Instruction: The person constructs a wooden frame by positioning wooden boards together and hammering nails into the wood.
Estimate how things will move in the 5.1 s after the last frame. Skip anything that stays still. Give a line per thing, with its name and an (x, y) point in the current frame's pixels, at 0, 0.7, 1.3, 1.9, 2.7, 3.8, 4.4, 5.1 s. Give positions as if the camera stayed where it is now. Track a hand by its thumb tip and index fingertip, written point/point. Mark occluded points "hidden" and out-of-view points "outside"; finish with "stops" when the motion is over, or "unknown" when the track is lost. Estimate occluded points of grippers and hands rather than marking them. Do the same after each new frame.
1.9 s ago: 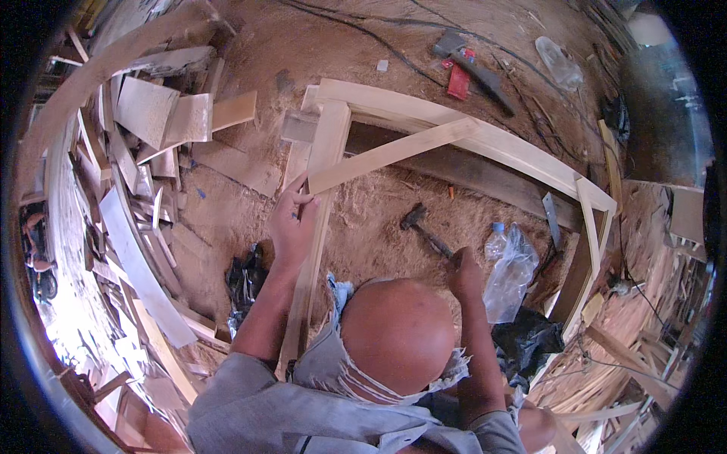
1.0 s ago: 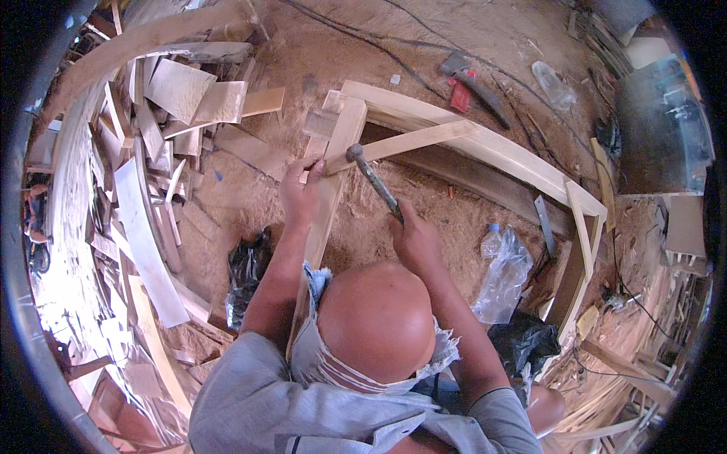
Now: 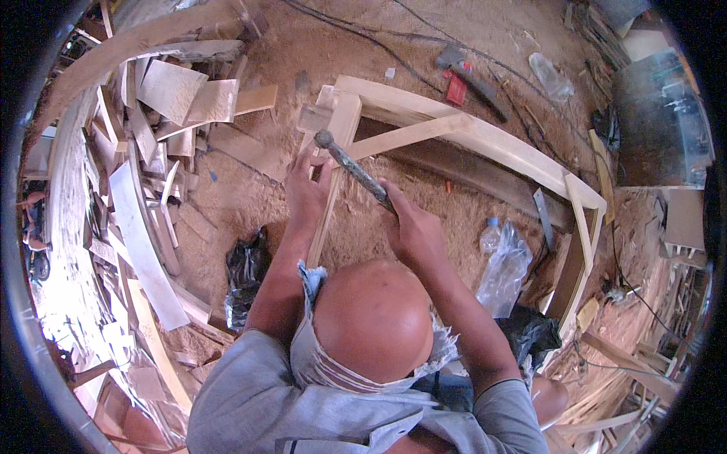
hammer: (354, 170) (430, 232) (386, 213) stops
try square with red handle: (544, 220) (544, 220) (544, 220) (544, 220) (542, 218) (430, 158) (398, 134) (400, 125)
left hand: (326, 163)/(314, 140) (328, 176)/(318, 155) (333, 177)/(319, 155) (336, 173)/(326, 152) (327, 175)/(319, 146) (342, 84)/(327, 82) (346, 85)/(329, 84) (264, 345)/(265, 343)
right hand: (385, 214)/(386, 187) (465, 248)/(477, 238) (535, 260)/(542, 270) (552, 264)/(555, 276) (550, 259)/(551, 252) (357, 161)/(365, 158) (358, 149)/(364, 153) (362, 147)/(369, 149)

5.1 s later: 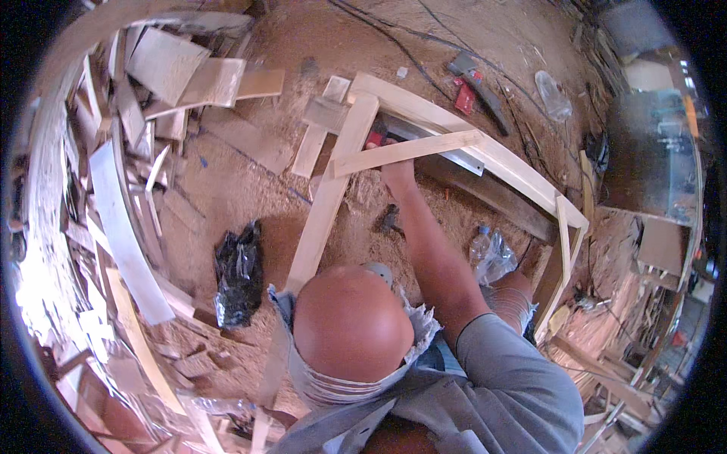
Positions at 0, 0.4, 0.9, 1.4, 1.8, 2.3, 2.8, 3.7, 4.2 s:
try square with red handle: (407, 131) (416, 129) (407, 133) (406, 132) (411, 132) (400, 131) (409, 133) (407, 143) (400, 144)
left hand: (254, 342)/(254, 339) (264, 333)/(264, 329) (258, 333)/(257, 330) (257, 332)/(255, 328) (259, 329)/(257, 325) (256, 333)/(252, 329) (242, 314)/(234, 307) (324, 188)/(321, 182) (322, 186)/(315, 180)
right hand: (367, 148)/(373, 151) (376, 142)/(379, 142) (365, 146)/(373, 154) (365, 145)/(377, 152) (371, 143)/(376, 148) (362, 146)/(368, 147) (366, 147)/(377, 150) (359, 158)/(363, 161) (355, 161)/(360, 163)

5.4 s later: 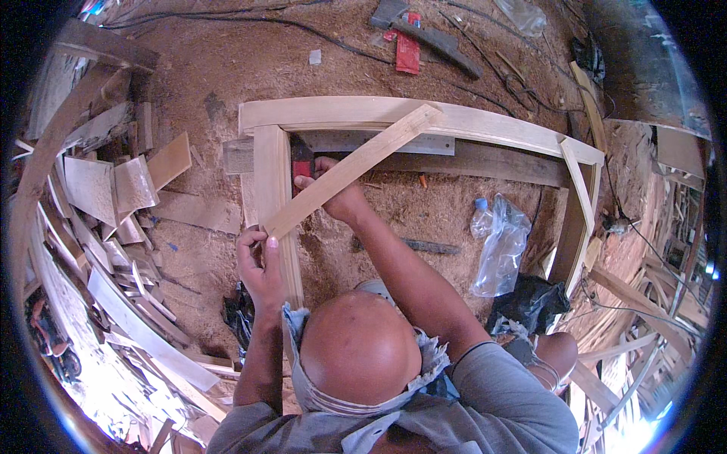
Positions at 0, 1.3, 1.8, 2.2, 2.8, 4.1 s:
try square with red handle: (343, 142) (339, 142) (335, 146) (335, 145) (332, 148) (420, 190)
flat wooden brace: (350, 169) (348, 167) (349, 164) (349, 164) (349, 164) (341, 148)
left hand: (270, 241)/(263, 235) (260, 243)/(258, 237) (271, 349)/(278, 355) (277, 344)/(282, 351) (267, 348)/(269, 354) (282, 206)/(278, 188)
right hand: (296, 181)/(308, 182) (298, 179)/(309, 180) (299, 178)/(309, 178) (299, 176)/(313, 179) (301, 178)/(311, 171) (388, 212)/(406, 186)

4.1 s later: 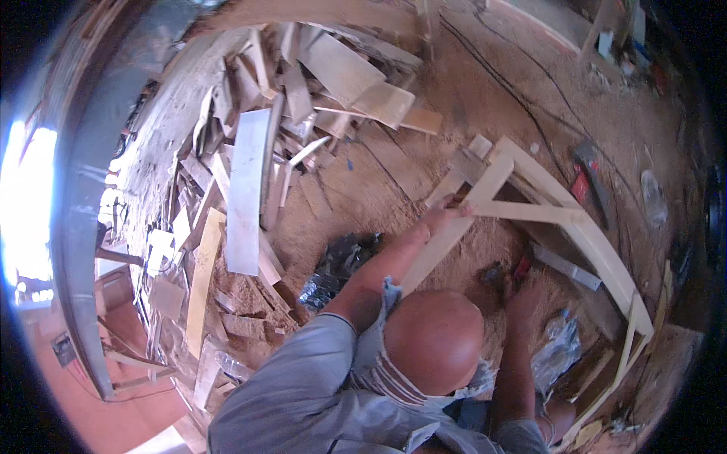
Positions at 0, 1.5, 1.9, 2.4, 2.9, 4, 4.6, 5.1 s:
hammer: (493, 276) (523, 228) (499, 225) (528, 219) (499, 223) (501, 216) (494, 221) (580, 263)
left hand: (473, 212)/(468, 204) (474, 210)/(471, 205) (474, 216)/(470, 206) (477, 210)/(473, 202) (475, 212)/(470, 207) (467, 204)/(468, 200) (467, 206)/(468, 206) (537, 221)/(530, 200)
right hand: (510, 279)/(530, 272) (525, 261)/(538, 238) (504, 264)/(513, 234) (514, 259)/(529, 231) (504, 262)/(513, 233) (505, 262)/(511, 231) (506, 264)/(509, 230) (576, 301)/(588, 271)

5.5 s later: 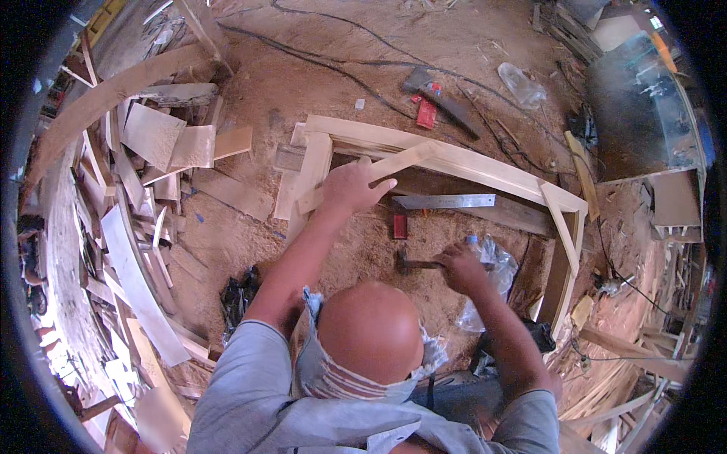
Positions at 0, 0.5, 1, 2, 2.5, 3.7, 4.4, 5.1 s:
hammer: (427, 264) (433, 268) (433, 268) (433, 268) (433, 268) (517, 300) (520, 367) (524, 374)
try square with red handle: (432, 202) (423, 202) (360, 162) (362, 161) (364, 164) (441, 184) (424, 186) (424, 186)
clear plastic bag: (491, 284) (491, 284) (491, 284) (491, 284) (491, 284) (491, 284) (491, 284) (472, 284)
left hand: (382, 174)/(361, 167) (323, 133)/(310, 113) (310, 130)/(305, 113) (309, 131)/(305, 115) (311, 129)/(306, 112) (430, 199)/(434, 192) (484, 293)/(485, 290) (472, 259)/(473, 254)
right hand: (437, 267)/(432, 249) (394, 227)/(405, 222) (327, 189)/(337, 185) (325, 180)/(332, 178) (326, 181)/(334, 184) (509, 312)/(514, 302) (502, 371)/(503, 370) (504, 370)/(501, 370)

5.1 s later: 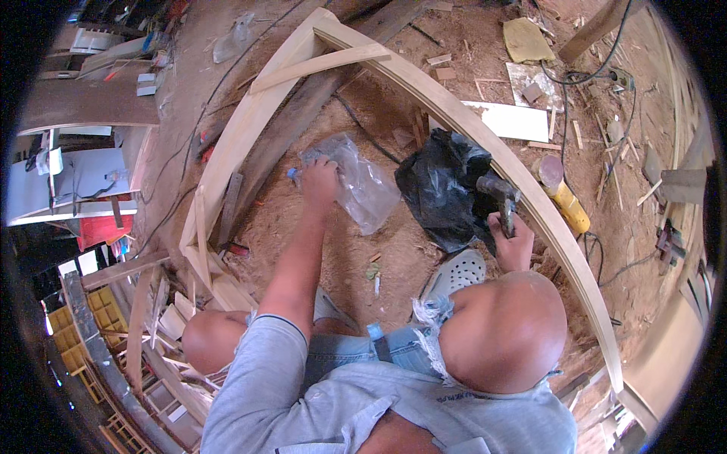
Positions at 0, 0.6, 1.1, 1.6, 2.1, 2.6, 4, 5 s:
hammer: (504, 207) (511, 207) (501, 205) (499, 215) (510, 234) hidden outside outside
black plastic bag: (445, 190) (445, 190) (445, 190) (461, 209) (450, 210) (461, 429) outside outside
clear plastic bag: (357, 185) (369, 185) (335, 161) (345, 172) (345, 172) (345, 172) hidden hidden
left hand: (334, 171)/(332, 166) (370, 179)/(370, 174) (347, 193)/(344, 195) (477, 174)/(461, 163) (380, 213)/(379, 195) outside/(471, 429) outside (576, 410)/(579, 402)
right hand: (490, 218)/(494, 218) (495, 216)/(498, 218) (488, 216)/(497, 217) (489, 234)/(488, 234) (488, 268)/(500, 256) outside outside outside

